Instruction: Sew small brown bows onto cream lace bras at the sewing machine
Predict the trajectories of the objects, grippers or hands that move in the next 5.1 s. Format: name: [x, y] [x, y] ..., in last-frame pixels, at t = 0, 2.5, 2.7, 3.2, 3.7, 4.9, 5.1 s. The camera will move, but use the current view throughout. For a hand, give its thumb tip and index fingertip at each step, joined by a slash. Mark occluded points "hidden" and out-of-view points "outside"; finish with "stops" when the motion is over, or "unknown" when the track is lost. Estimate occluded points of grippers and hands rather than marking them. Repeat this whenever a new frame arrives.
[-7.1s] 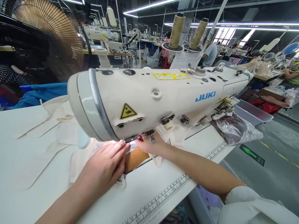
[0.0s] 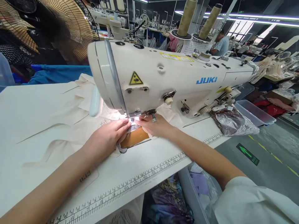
cream lace bra: [131, 121] hidden hidden hidden [139, 125] [125, 119] [124, 119]
right hand: [144, 123]/[138, 124] [229, 115]/[224, 114] [225, 114]/[223, 112] [227, 113]/[224, 113] [187, 134]/[187, 136] [139, 122]/[138, 122] [138, 122]/[137, 121]

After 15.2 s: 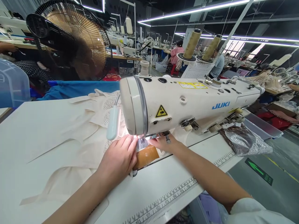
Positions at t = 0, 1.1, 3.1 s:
cream lace bra: [129, 134] [123, 133] hidden
left hand: [135, 150]/[137, 144] [118, 144]/[121, 140] unknown

